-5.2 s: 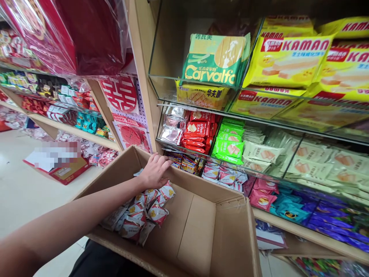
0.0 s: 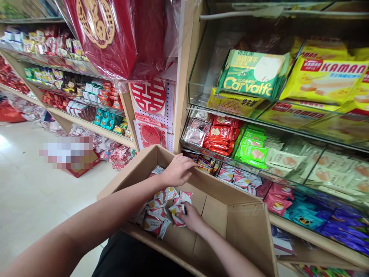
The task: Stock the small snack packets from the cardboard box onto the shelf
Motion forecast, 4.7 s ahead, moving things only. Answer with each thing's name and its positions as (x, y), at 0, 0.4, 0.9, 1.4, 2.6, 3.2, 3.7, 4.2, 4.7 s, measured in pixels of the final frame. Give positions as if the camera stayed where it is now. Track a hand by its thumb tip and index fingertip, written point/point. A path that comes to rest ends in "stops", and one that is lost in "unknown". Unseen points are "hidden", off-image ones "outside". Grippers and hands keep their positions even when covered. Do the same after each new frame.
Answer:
white and pink snack packet: (178, 214) (210, 195) (209, 196) (208, 207) (246, 177) (226, 172) stops
white and pink snack packet: (186, 198) (186, 198) (186, 198) (186, 198) (186, 198) (186, 198) (186, 198) (186, 204) (187, 210)
left hand: (192, 176)/(199, 166) (209, 183)/(201, 192) (204, 180)/(197, 189) (211, 188)/(204, 195) (190, 175)/(195, 162) (188, 183)/(196, 164) (186, 185)/(195, 166) (187, 188)/(195, 166) (187, 183)/(196, 165)
right hand: (179, 213)/(180, 207) (217, 189)/(217, 193) (222, 189)/(216, 201) (214, 197)/(210, 194) (250, 185)/(253, 181) (230, 176)/(228, 173) (231, 178)/(231, 176) unknown

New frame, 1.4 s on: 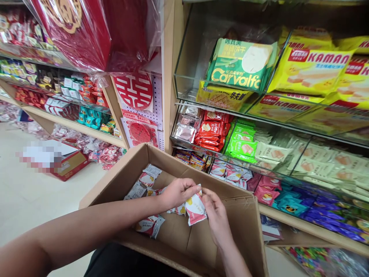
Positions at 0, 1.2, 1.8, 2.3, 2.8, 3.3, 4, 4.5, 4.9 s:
white and pink snack packet: (195, 209) (236, 174) (218, 170) stops
white and pink snack packet: (180, 209) (180, 209) (180, 209) (180, 209) (182, 210) (185, 210) (196, 191) (192, 191) (195, 188)
left hand: (201, 186)/(194, 195) (181, 175)/(185, 161) (179, 183)/(186, 162) (177, 185)/(186, 164) (179, 187)/(186, 165) (178, 182)/(187, 164) (194, 183)/(192, 193) (195, 194)/(197, 178) (195, 191)/(195, 179)
right hand: (204, 196)/(201, 193) (240, 181)/(243, 176) (222, 173)/(220, 169) (223, 174)/(223, 172) unknown

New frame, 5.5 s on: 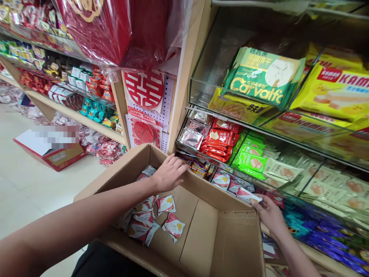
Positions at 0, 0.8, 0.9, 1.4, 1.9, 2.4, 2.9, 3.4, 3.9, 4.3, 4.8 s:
white and pink snack packet: (249, 197) (237, 186) (236, 187) (237, 191) (236, 189) (236, 187) (236, 188) (237, 192) stops
white and pink snack packet: (174, 227) (174, 227) (174, 227) (174, 227) (174, 227) (174, 227) (174, 227) (174, 227) (172, 229) (193, 215) (204, 208)
left hand: (184, 180)/(189, 167) (183, 185)/(188, 166) (182, 185)/(188, 166) (181, 185)/(188, 168) (181, 185)/(188, 167) (181, 183)/(188, 167) (181, 183)/(187, 167) (180, 185)/(188, 168) (180, 185)/(188, 169) (194, 188)/(197, 176) (199, 186)/(193, 199)
right hand: (252, 197)/(254, 194) (236, 190)/(240, 188) (237, 191)/(241, 188) (243, 195)/(244, 194) (238, 192)/(241, 190) (237, 190)/(240, 188) (241, 190)/(241, 186) (244, 190)/(245, 189) (175, 244)/(178, 221) (193, 226)/(199, 213) (220, 198)/(207, 203)

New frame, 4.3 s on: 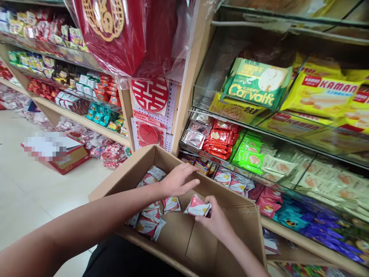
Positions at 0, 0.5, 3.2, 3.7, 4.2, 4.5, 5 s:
white and pink snack packet: (198, 207) (207, 197) hidden hidden hidden hidden hidden
left hand: (198, 183)/(200, 173) (202, 181)/(198, 193) (187, 168)/(186, 161) (186, 171)/(183, 165) (186, 178)/(183, 170) (185, 179)/(183, 170) (183, 176)/(183, 168)
right hand: (198, 219)/(202, 207) (221, 191)/(210, 196) unknown

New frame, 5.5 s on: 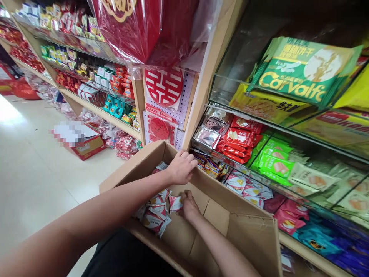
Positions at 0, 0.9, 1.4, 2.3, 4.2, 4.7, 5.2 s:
white and pink snack packet: (176, 203) (215, 204) (219, 206) (285, 212) hidden hidden hidden
left hand: (192, 175)/(194, 167) (211, 185)/(209, 192) (214, 190)/(208, 198) (208, 184)/(211, 175) (195, 187)/(207, 167) (198, 182)/(208, 171) (198, 183)/(209, 172)
right hand: (180, 216)/(178, 198) (232, 199)/(222, 205) (236, 202)/(227, 210) (284, 215)/(309, 212) unknown

